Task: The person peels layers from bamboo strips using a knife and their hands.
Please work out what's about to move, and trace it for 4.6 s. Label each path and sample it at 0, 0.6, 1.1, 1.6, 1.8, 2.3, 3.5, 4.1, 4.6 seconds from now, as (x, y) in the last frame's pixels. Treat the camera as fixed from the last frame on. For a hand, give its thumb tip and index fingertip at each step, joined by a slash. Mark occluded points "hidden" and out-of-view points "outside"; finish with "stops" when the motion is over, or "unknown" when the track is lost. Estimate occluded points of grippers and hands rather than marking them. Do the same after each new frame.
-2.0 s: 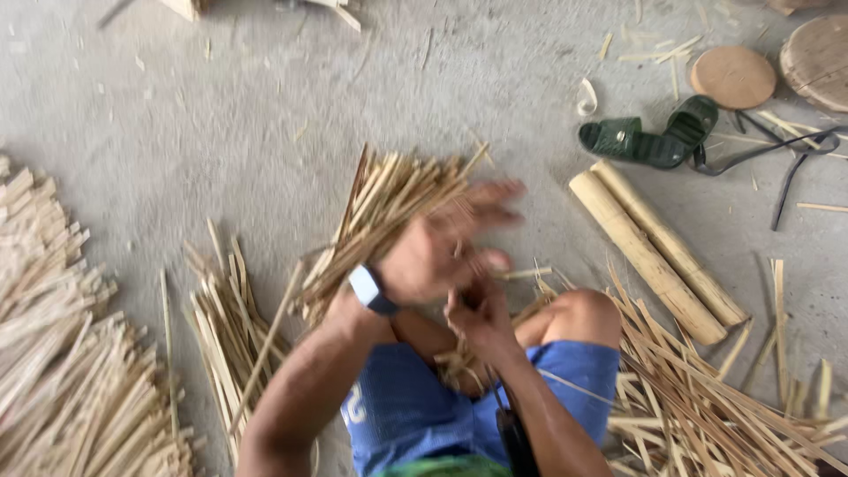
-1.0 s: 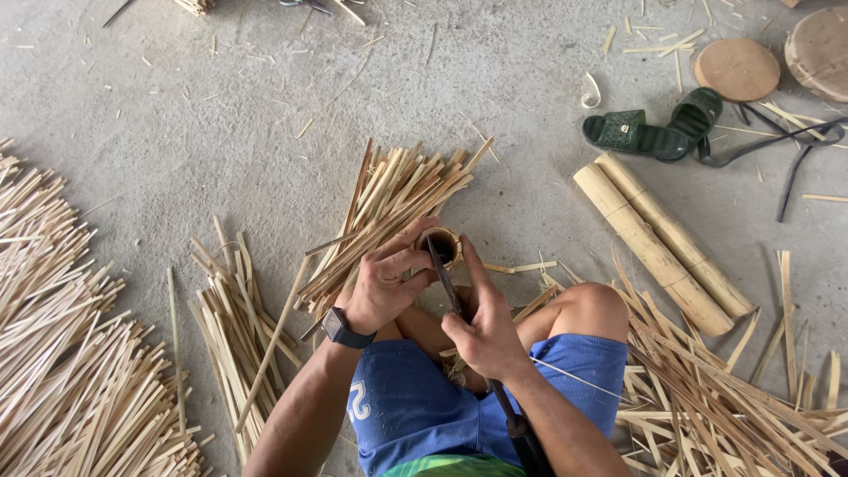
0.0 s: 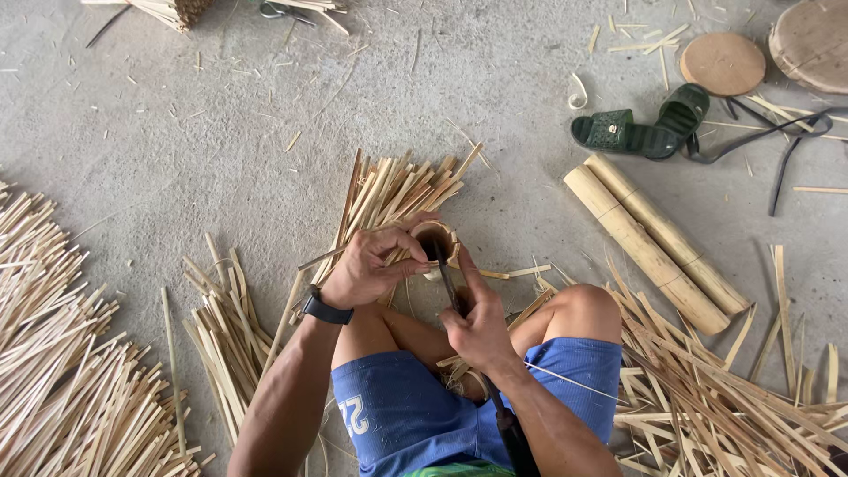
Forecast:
long knife with black handle: (488, 384) (488, 381) (485, 388) (492, 374) (489, 375) (501, 389) (487, 387) (506, 376) (495, 378)
hollow bamboo tube: (433, 248) (438, 258) (438, 266) (444, 247) (431, 251) (428, 254) hidden (464, 235) (450, 254)
left hand: (426, 273)/(426, 262) (435, 288)/(436, 272) (433, 258)/(431, 242) (431, 272)/(428, 250) (417, 273)/(411, 259) (430, 276)/(417, 259) (543, 300)/(549, 265) (451, 256)/(449, 245) (447, 281)/(443, 270)
right hand: (451, 312)/(465, 243) (447, 321)/(467, 243) (444, 327)/(465, 257) (458, 305)/(474, 244) (447, 312)/(461, 242) (454, 326)/(473, 248) (440, 322)/(451, 288) (473, 294)/(494, 227) (456, 314)/(480, 237)

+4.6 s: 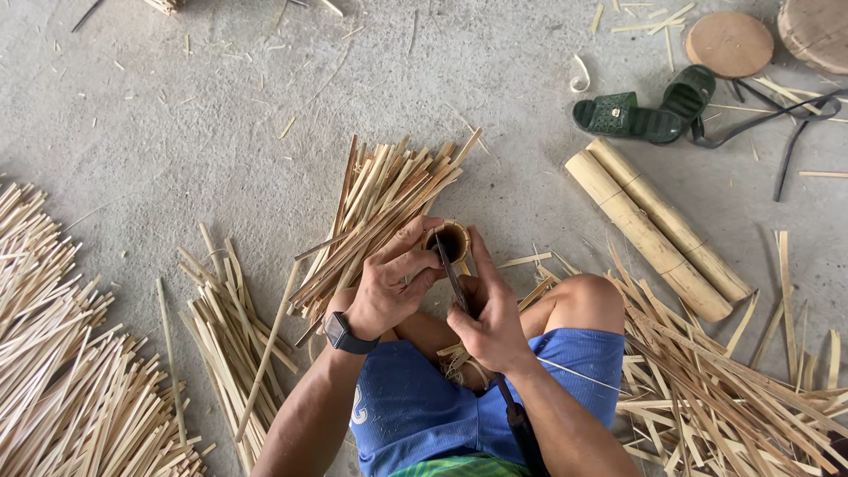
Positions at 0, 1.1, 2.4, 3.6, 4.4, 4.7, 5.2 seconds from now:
left hand: (444, 275)/(440, 264) (460, 257)/(465, 217) (440, 278)/(439, 264) (455, 243)/(481, 213) (433, 269)/(430, 259) (439, 277)/(438, 267) (437, 277)/(438, 266)
right hand: (453, 308)/(476, 228) (447, 281)/(444, 264) (450, 310)/(473, 229) (450, 315)/(470, 243) (458, 313)/(463, 238) (452, 316)/(471, 230) (450, 317)/(469, 233)

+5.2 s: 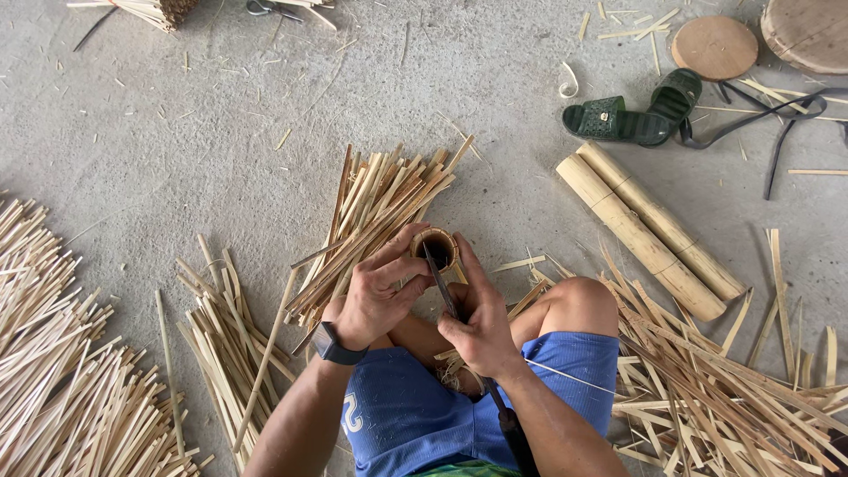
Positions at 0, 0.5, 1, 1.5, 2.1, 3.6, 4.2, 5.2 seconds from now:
hollow bamboo tube: (435, 253) (434, 249) (434, 244) (428, 256) hidden (425, 251) (418, 243) (414, 243)
left hand: (431, 279)/(431, 268) (511, 259)/(518, 240) (427, 267)/(431, 258) (422, 285)/(426, 273) (509, 283)/(520, 244) (420, 278)/(425, 263) (544, 299)/(556, 261) (420, 260)/(408, 233)
right hand: (444, 318)/(461, 235) (438, 303)/(451, 296) (458, 317)/(461, 237) (439, 318)/(457, 234) (443, 314)/(452, 280) (436, 309)/(455, 228) (438, 315)/(436, 293) (444, 306)/(452, 227)

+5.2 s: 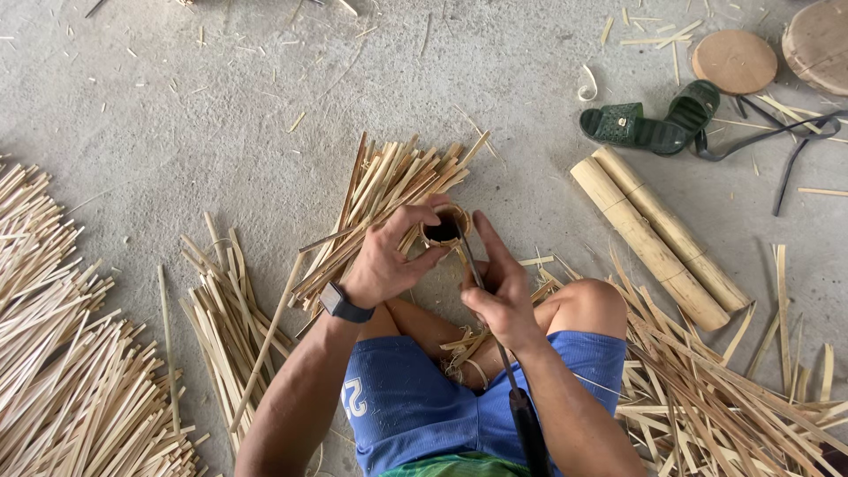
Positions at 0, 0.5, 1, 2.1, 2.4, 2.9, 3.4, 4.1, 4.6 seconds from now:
hollow bamboo tube: (444, 232) (448, 238) (449, 236) (439, 212) (429, 206) (429, 204) (432, 201) (423, 198) (421, 200)
left hand: (448, 249)/(439, 221) (441, 264)/(445, 249) (445, 260)/(452, 249) (460, 242)/(462, 215) (459, 237)/(460, 208) (459, 227)/(459, 195) (463, 227)/(465, 194) (447, 228)/(451, 186) (448, 227)/(451, 185)
right hand: (469, 297)/(481, 218) (455, 298)/(480, 218) (454, 302)/(479, 219) (449, 288)/(460, 226) (451, 285)/(461, 249) (447, 282)/(461, 241) (452, 288)/(463, 249) (448, 283)/(456, 227) (444, 276)/(460, 246)

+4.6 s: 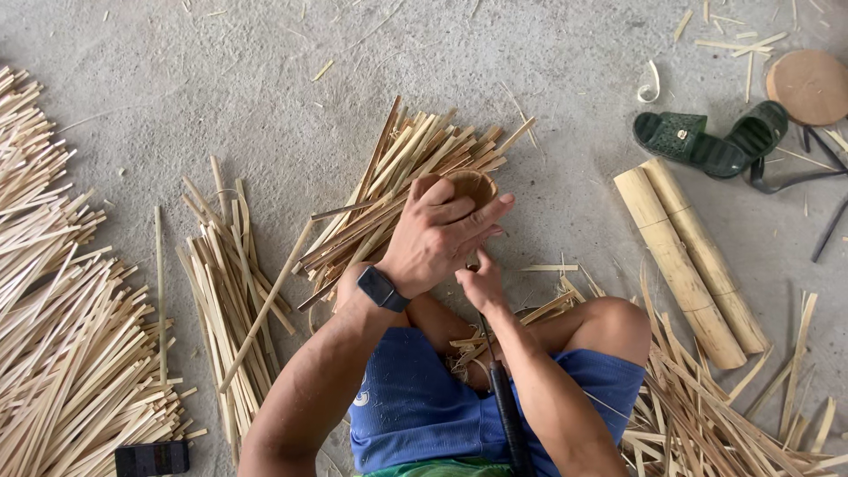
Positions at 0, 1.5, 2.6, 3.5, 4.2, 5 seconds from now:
long knife with black handle: (496, 363) (517, 473) stops
hollow bamboo tube: (468, 201) (481, 194) (427, 201) (475, 217) (502, 266) (533, 285)
thin bamboo strip: hidden (491, 239) (594, 257) hidden hidden hidden
left hand: (492, 234)/(509, 194) (515, 228)/(523, 178) (439, 168)/(415, 130) (464, 192)/(503, 131) (522, 302)/(511, 253) (524, 319)/(536, 296)
right hand: (453, 263)/(480, 238) (495, 235)/(497, 235) (686, 253)/(665, 262) (594, 331)/(606, 306) (486, 295)/(520, 257) (511, 321)/(543, 316)

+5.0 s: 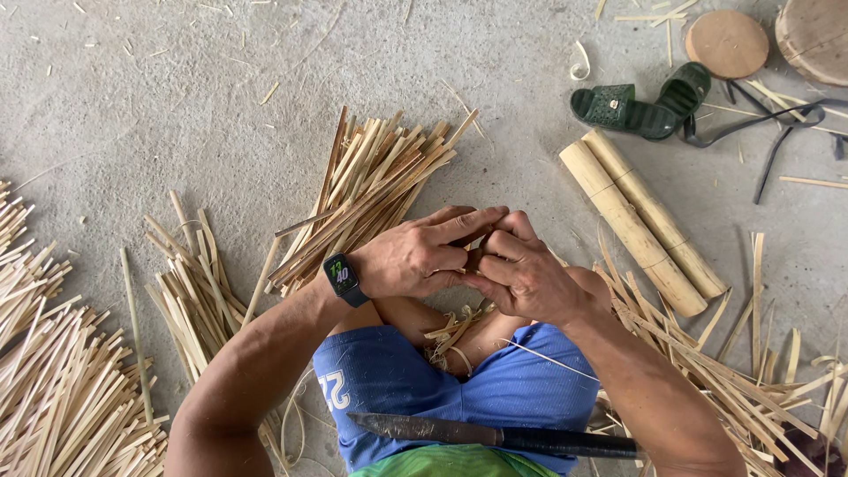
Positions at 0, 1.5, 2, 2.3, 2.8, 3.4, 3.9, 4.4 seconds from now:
hollow bamboo tube: (474, 252) (468, 250) (466, 276) (361, 266) (387, 253) (483, 229) (436, 197) (452, 238)
curved split bamboo piece: hidden hidden hidden (523, 280) (525, 272) (552, 290) stops
narrow bamboo slat: hidden hidden hidden hidden hidden hidden (482, 248) (489, 223)
left hand: (471, 284)/(478, 260) (459, 289)/(453, 262) (467, 305)/(457, 288) (348, 237)/(333, 256) (388, 252)/(394, 227) (474, 197)/(476, 221) (419, 173)/(436, 180) (452, 198)/(460, 219)
right hand: (459, 288)/(489, 279) (454, 287)/(473, 226) (462, 301)/(490, 296) (567, 270)/(571, 270) (537, 340)/(551, 325) (480, 236)/(488, 219) (486, 236)/(493, 236) (464, 227)/(471, 219)

